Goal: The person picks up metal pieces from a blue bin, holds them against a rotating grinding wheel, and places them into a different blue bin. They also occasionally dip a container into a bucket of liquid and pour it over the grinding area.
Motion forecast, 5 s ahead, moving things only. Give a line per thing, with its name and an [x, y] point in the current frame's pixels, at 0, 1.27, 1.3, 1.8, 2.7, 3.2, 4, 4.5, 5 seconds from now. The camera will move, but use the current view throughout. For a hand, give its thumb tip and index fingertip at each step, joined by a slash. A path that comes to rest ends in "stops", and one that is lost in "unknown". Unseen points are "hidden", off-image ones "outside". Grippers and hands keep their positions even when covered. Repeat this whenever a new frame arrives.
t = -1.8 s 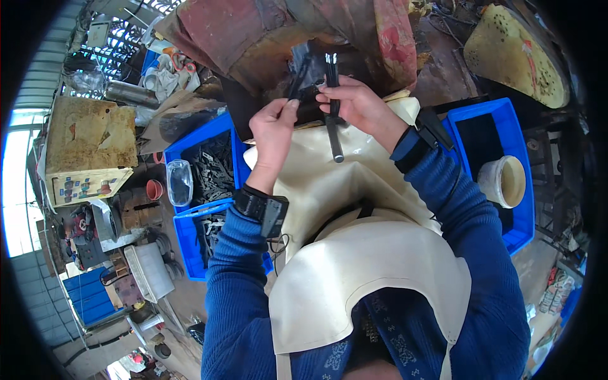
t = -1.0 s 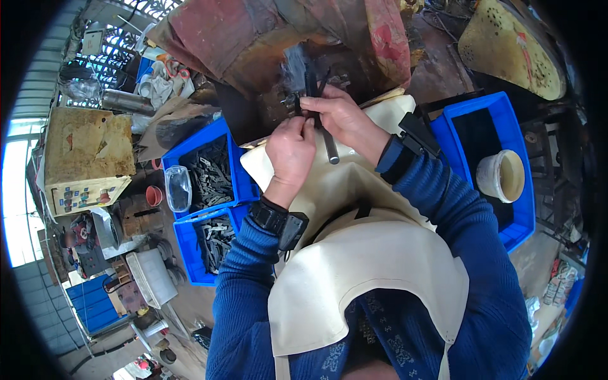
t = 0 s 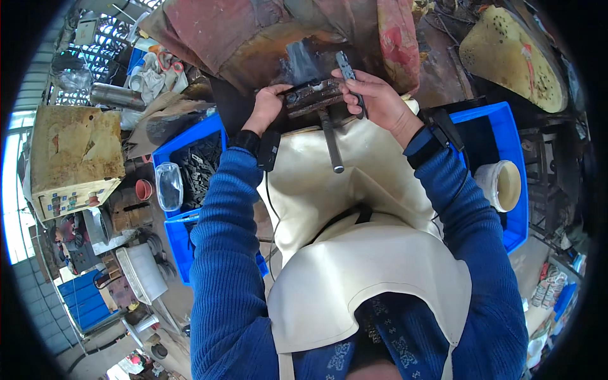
hinged metal grinding jig with rod handle: [322, 112] [323, 110] [322, 108] [297, 53] stops
flat dark metal blade piece: [351, 83] [364, 70] [363, 70] [359, 70] [326, 82] [320, 100] [295, 75] [308, 80] [309, 49]
left hand: [281, 98]/[289, 88] [328, 161]/[342, 147] [326, 154]/[338, 140] [274, 7]/outside [310, 79]/[319, 72] [306, 100]/[314, 89] [272, 115]/[271, 107] [277, 115]/[276, 111] [279, 112]/[277, 107]
right hand: [350, 82]/[334, 75] [358, 67]/[351, 61] [358, 67]/[351, 60] [354, 70]/[347, 63] [322, 96]/[321, 99] [317, 104]/[319, 115] [302, 82]/[309, 73] [313, 85]/[319, 75] [324, 60]/[325, 49]

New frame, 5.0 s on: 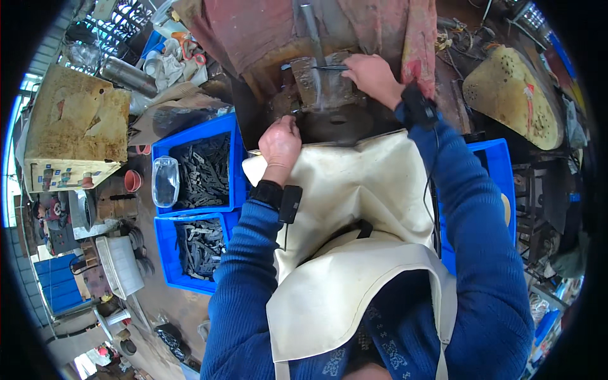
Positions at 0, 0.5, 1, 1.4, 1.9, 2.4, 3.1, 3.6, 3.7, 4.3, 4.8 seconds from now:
flat dark metal blade piece: [334, 67] [318, 103] [330, 104] [332, 112] [322, 110] [311, 104] [294, 96] [503, 201] [495, 215] [515, 240] hidden
left hand: [296, 124]/[293, 118] [324, 103]/[326, 93] [297, 102]/[320, 91] [302, 102]/[312, 96] [312, 100]/[302, 95] [309, 114]/[313, 101] [294, 91]/[289, 83] [286, 110]/[279, 99] [286, 111]/[279, 100] [279, 114]/[276, 104] [277, 114]/[273, 106]
right hand: [347, 80]/[349, 70] [336, 112]/[333, 98] [339, 112]/[341, 121] [334, 122]/[339, 129] [337, 99]/[337, 104] [316, 111]/[311, 103] [316, 122]/[314, 111] [500, 206]/[500, 208] [498, 216]/[498, 217] [509, 244]/[505, 245] [476, 256]/[474, 258]

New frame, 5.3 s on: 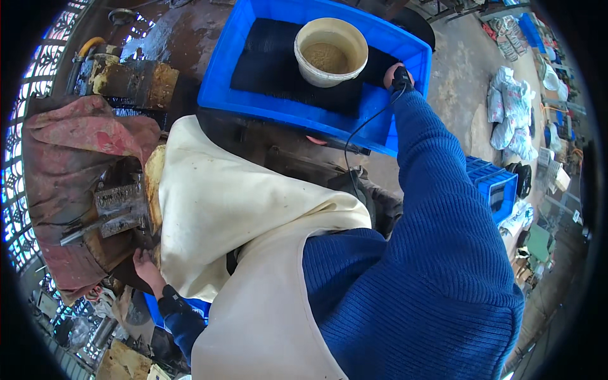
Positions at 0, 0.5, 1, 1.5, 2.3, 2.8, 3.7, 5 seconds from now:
hinged metal grinding jig with rod handle: [113, 217] [113, 217] [113, 217] [113, 217] [108, 216] [114, 203] [121, 203] [117, 209]
left hand: [144, 251]/[138, 247] [144, 251]/[142, 247] [143, 250]/[141, 246] [149, 244]/[145, 242] [149, 234]/[153, 234] stops
right hand: [390, 67]/[395, 71] [392, 77]/[390, 82] [378, 93]/[378, 97] [389, 37]/[389, 33] [67, 233]/[64, 214] [71, 228]/[70, 214] [71, 218]/[73, 209] [71, 220]/[72, 212]

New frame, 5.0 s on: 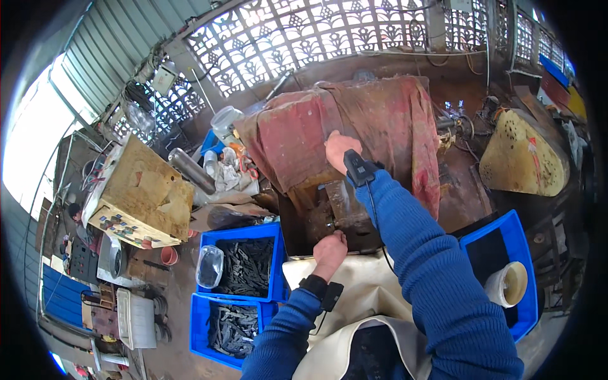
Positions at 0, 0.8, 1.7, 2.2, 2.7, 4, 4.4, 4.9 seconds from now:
hinged metal grinding jig with rod handle: [344, 192] [361, 234] [363, 240] stops
flat dark metal blade piece: hidden [351, 216] [337, 210] [400, 195] stops
left hand: [344, 236]/[341, 239] [324, 224]/[326, 211] [334, 229]/[333, 228] [255, 265]/[254, 266] [261, 276]/[258, 276] [261, 277]/[259, 278] [272, 257]/[270, 253] [249, 268]/[248, 264]
right hand: [332, 143]/[337, 143] [357, 273]/[366, 267] [360, 240]/[367, 235] [392, 197]/[398, 193] [394, 208]/[393, 207] [396, 206]/[399, 202] stops

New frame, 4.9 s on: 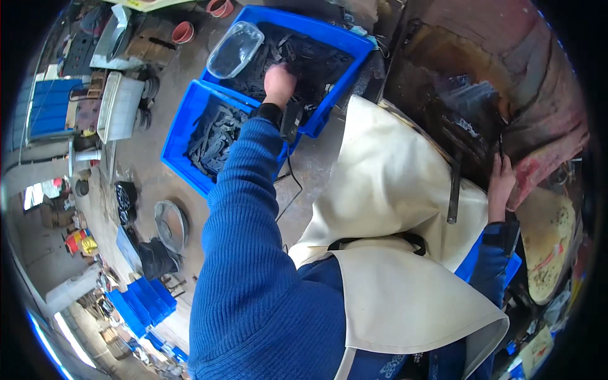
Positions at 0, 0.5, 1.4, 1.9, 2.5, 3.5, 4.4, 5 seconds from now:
hinged metal grinding jig with rod handle: [459, 154] [459, 154] [459, 154] [459, 154] [459, 154] [483, 100] [483, 91] [483, 91]
flat dark metal blade piece: [501, 149] [499, 147] [496, 144] stops
flat dark metal blade piece: [283, 65] [279, 66] [457, 115] [459, 117] [459, 118] hidden hidden hidden
left hand: [288, 72]/[289, 67] [287, 75]/[289, 72] [430, 96]/[445, 100] [430, 97]/[447, 104] [430, 103]/[447, 106] [509, 81]/[509, 70] [411, 50]/[410, 41] [260, 99]/[260, 92]
right hand: [497, 155]/[501, 153] [495, 155]/[499, 153] [495, 151]/[495, 153] [494, 151]/[494, 156] stops

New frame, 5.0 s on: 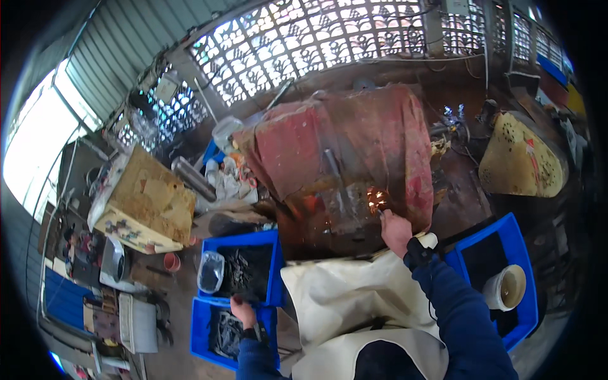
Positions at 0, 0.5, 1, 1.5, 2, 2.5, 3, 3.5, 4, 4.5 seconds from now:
flat dark metal blade piece: [380, 211] [387, 202] [388, 202] [384, 204] [380, 213] stops
flat dark metal blade piece: hidden hidden hidden [241, 267] [316, 213] [321, 224] stops
left hand: [241, 297]/[239, 293] [236, 294]/[235, 290] [255, 278]/[254, 277] [249, 275]/[248, 269] [315, 236]/[319, 224] [318, 240]/[324, 233] stops
right hand: [382, 218]/[387, 219] [388, 211]/[393, 208] [390, 210]/[396, 209] [387, 212]/[392, 212] [383, 218]/[387, 218] stops

